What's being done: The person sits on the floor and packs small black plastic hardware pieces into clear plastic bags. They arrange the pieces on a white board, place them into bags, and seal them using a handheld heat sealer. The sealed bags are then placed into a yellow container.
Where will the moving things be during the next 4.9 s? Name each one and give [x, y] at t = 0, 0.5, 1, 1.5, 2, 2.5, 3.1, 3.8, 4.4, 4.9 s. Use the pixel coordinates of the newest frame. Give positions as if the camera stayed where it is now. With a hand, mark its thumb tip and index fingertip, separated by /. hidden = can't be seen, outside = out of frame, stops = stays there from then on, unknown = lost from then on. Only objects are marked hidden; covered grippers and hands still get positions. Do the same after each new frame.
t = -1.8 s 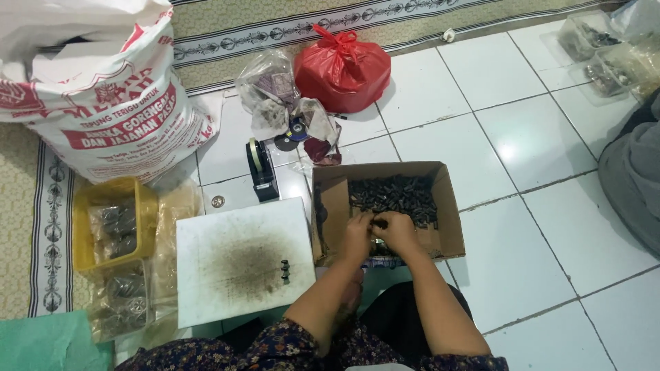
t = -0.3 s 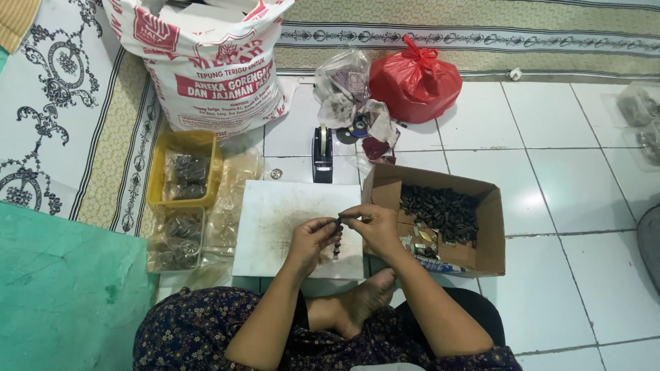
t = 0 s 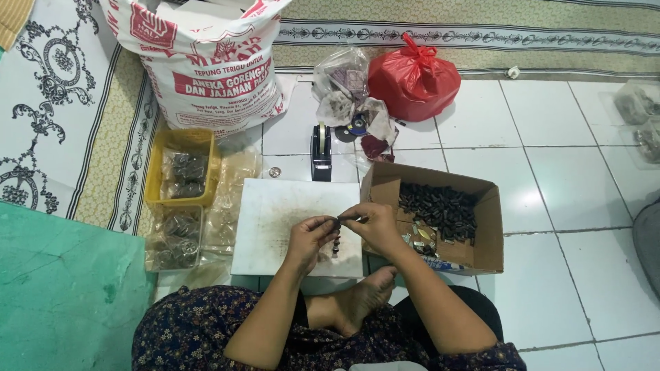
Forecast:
left hand: [334, 221]/[334, 219] [341, 224]/[341, 223] [343, 225]/[342, 224] [333, 214]/[333, 212] [334, 224]/[335, 220] [336, 222]/[338, 217] [419, 224]/[420, 219] [416, 240]/[414, 245] [417, 226]/[418, 217] [422, 224]/[421, 218]
right hand: [344, 220]/[341, 213] [348, 229]/[345, 220] [344, 230]/[344, 222] [340, 221]/[339, 211] [343, 228]/[342, 224] [350, 231]/[347, 226] [435, 236]/[434, 231] [427, 241]/[431, 242] [419, 226]/[422, 222] [428, 221]/[427, 217]

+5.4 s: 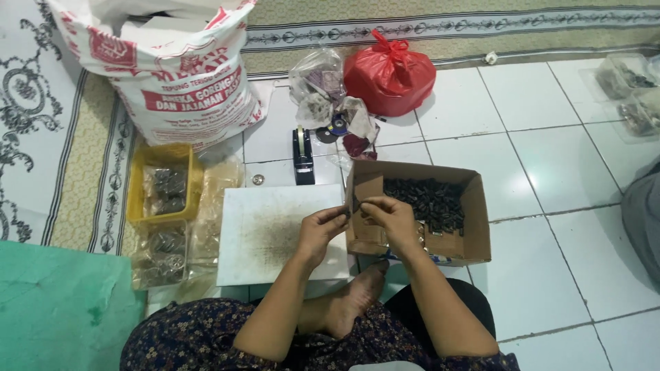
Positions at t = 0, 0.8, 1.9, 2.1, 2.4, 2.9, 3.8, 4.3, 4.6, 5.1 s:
small black plastic piece: [351, 209] [319, 213] [315, 213] [316, 211] [322, 222] stops
left hand: [349, 216]/[346, 207] [322, 215]/[321, 211] [317, 215]/[315, 211] [319, 213]/[317, 208] [315, 216]/[316, 210] [317, 219]/[319, 213] [402, 221]/[406, 217] [399, 241]/[397, 242] [397, 239]/[396, 242] [408, 223]/[399, 215]
right hand: [361, 208]/[363, 200] [325, 211]/[323, 207] [320, 217]/[319, 210] [319, 215]/[320, 207] [327, 222]/[325, 216] [328, 224]/[327, 218] [432, 222]/[429, 214] [420, 246]/[421, 238] [414, 238]/[417, 231] [405, 218]/[405, 211]

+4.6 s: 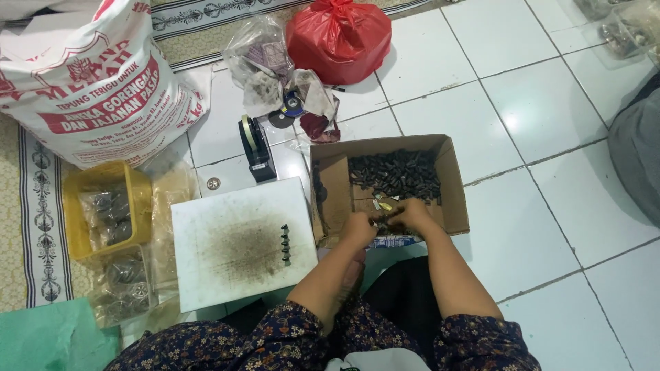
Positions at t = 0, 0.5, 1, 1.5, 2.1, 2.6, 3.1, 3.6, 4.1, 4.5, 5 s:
small black plastic piece: hidden [372, 204] [366, 204] [371, 207] [289, 231] [269, 237] [272, 245] [273, 248] [265, 246] [267, 242] [265, 250]
left hand: [372, 226]/[371, 229] [379, 210]/[369, 201] [368, 207]/[363, 201] [364, 214]/[361, 206] [286, 232]/[286, 224] [268, 238]/[273, 233] [270, 244]/[275, 241] [270, 246]/[275, 242] [265, 247]/[267, 240] [267, 244]/[269, 239] [262, 250]/[262, 249]
right hand: [389, 222]/[393, 213] [374, 205]/[374, 195] [368, 204]/[369, 197] [386, 194]/[386, 192] [300, 219]/[304, 204] [272, 237]/[263, 232] [275, 255]/[271, 246] [277, 252]/[273, 246] [269, 253]/[266, 244] stops

